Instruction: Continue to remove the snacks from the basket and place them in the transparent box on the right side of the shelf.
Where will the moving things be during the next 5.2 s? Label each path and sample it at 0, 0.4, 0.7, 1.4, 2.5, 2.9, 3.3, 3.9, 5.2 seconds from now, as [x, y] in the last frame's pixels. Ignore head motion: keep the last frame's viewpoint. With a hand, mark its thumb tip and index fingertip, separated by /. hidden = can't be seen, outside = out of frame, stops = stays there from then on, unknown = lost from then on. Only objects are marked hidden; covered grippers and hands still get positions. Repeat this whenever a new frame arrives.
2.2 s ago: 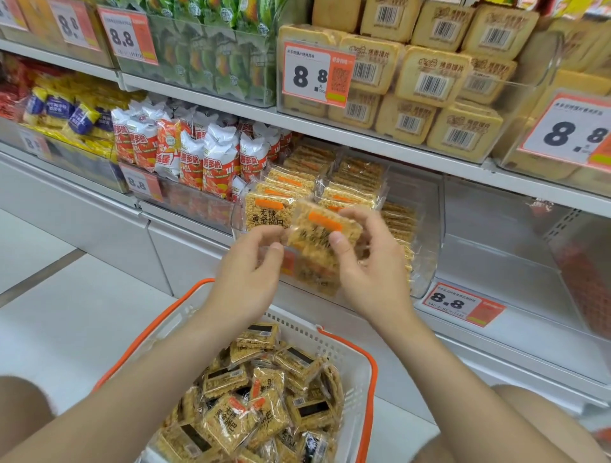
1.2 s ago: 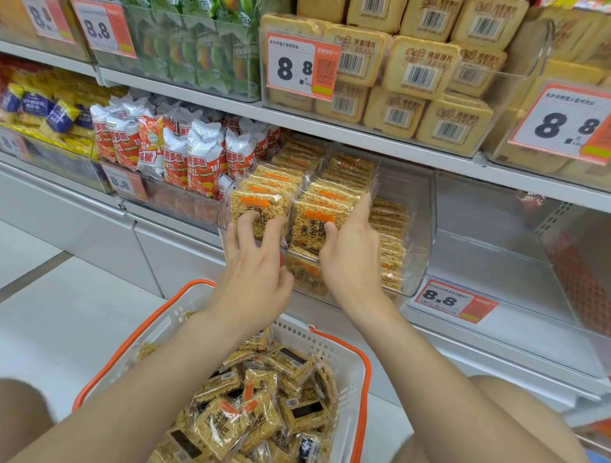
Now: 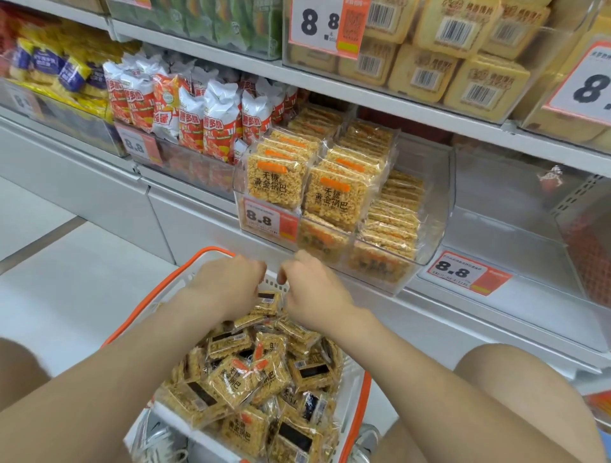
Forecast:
rice cracker packet with orange label: hidden hidden [292, 323] [275, 297] [344, 188] [330, 202] [329, 204] [327, 201] [331, 203]
left hand: [249, 283]/[254, 279] [229, 311]/[251, 309] [233, 310]/[258, 306] [269, 282]/[272, 266] [303, 224]/[315, 193] [289, 227]/[302, 180] [293, 201]/[251, 154] [290, 215]/[259, 170] [251, 371]/[300, 353]
right hand: [296, 288]/[286, 283] [301, 343]/[298, 313] [318, 331]/[310, 331] [287, 281]/[272, 270] [363, 186]/[356, 163] [340, 191]/[348, 189] [342, 233]/[382, 171] [350, 221]/[353, 183] [307, 384]/[295, 394]

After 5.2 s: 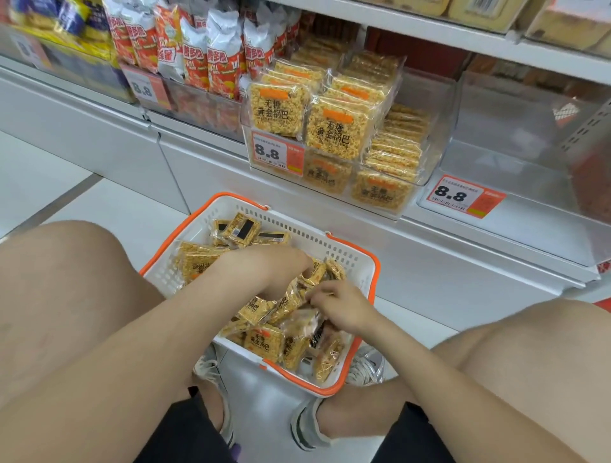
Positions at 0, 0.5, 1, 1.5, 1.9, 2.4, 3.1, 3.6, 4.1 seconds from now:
rice cracker packet with orange label: [298, 289] [321, 261] [305, 290] [343, 238] [404, 212] [508, 137] [508, 149] [488, 173] [459, 147]
left hand: [268, 281]/[310, 270] [303, 257]/[311, 241] [302, 277]/[307, 263] [345, 203]/[342, 215] [396, 173]/[402, 188] [446, 194]/[474, 183] [459, 188]/[494, 172] [442, 210]/[482, 202] [440, 172]/[444, 147]
right hand: [316, 297]/[306, 305] [353, 233]/[337, 260] [330, 298]/[329, 306] [344, 233]/[343, 233] [399, 208]/[402, 205] [513, 140]/[530, 132] [520, 146]/[523, 137] [498, 168]/[500, 163] [474, 149]/[476, 141]

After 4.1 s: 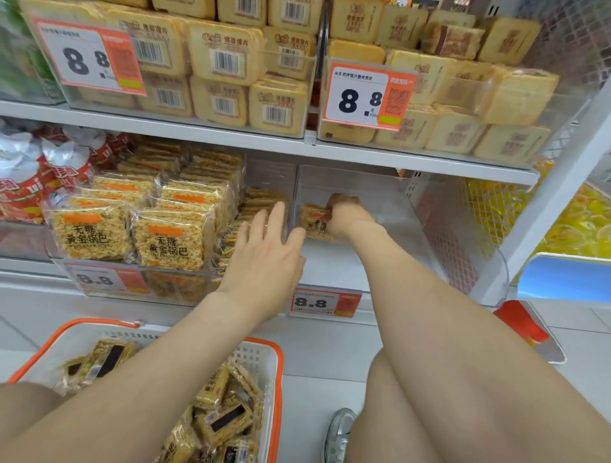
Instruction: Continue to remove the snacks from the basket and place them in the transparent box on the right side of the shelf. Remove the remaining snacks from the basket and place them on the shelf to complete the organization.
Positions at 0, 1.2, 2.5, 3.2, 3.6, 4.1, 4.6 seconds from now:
rice cracker packet with orange label: hidden hidden hidden [145, 379] [173, 337] [270, 222] [328, 220]
left hand: [293, 260]/[291, 234] [253, 280]/[250, 282] [151, 405]/[175, 392] [142, 354]/[156, 354] [135, 310]/[164, 303] [201, 246]/[214, 230] [299, 257]/[285, 222]
right hand: [330, 220]/[331, 211] [325, 215]/[307, 228] [239, 405]/[236, 404] [169, 365]/[153, 355] [200, 313]/[182, 296] [286, 214]/[279, 194] [349, 227]/[356, 202]

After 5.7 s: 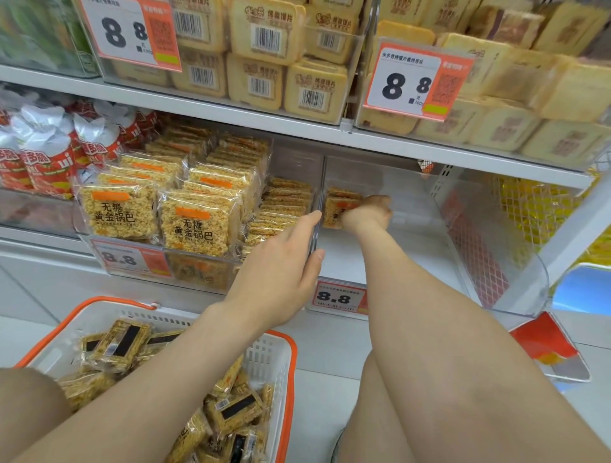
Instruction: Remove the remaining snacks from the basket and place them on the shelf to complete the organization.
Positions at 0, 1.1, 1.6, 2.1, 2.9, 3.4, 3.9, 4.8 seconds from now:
rice cracker packet with orange label: hidden hidden hidden [186, 394] [224, 344] [228, 332] [263, 306] [346, 226]
left hand: [321, 247]/[320, 205] [198, 362]/[198, 370] [123, 461]/[177, 409] [137, 459]/[174, 425] [181, 300]/[202, 305] [194, 280]/[228, 307] [216, 265]/[235, 285] [334, 177]/[340, 179]
right hand: [352, 216]/[378, 202] [198, 280]/[206, 290] [196, 376]/[192, 364] [201, 397]/[201, 393] [228, 368]/[235, 323] [221, 370]/[234, 322] [270, 318]/[270, 286] [344, 235]/[363, 194]

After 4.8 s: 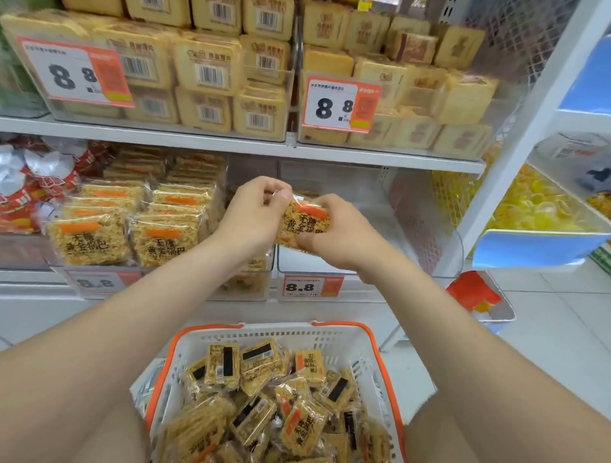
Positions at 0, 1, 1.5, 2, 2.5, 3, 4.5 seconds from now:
left hand: [285, 188]/[291, 188] [290, 230]/[278, 216] [283, 229]/[276, 217] [249, 271]/[251, 267] [199, 399]/[209, 389] [196, 431]/[212, 404] [198, 268]/[211, 267]
right hand: [300, 235]/[312, 198] [303, 219]/[315, 196] [306, 216]/[337, 201] [285, 239]/[288, 247] [260, 368]/[245, 376] [268, 407]/[255, 414] [248, 286]/[255, 273]

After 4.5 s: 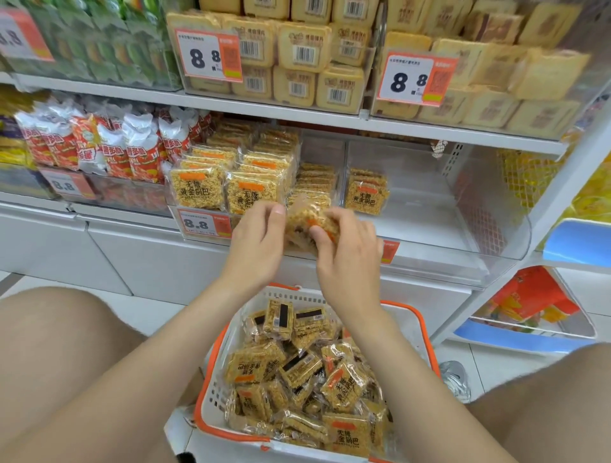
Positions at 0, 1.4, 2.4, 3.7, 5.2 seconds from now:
rice cracker packet with orange label: [311, 226] hidden [318, 150] stops
rice cracker packet with orange label: [280, 318] [280, 318] [280, 318] [280, 313] [302, 249]
left hand: [279, 207]/[288, 211] [291, 189]/[281, 164] [293, 193]/[281, 157] [258, 298]/[266, 297] [283, 243]/[282, 217]
right hand: [318, 226]/[324, 219] [317, 151]/[321, 131] [310, 186]/[310, 163] [298, 344]/[282, 330] [312, 253]/[313, 230]

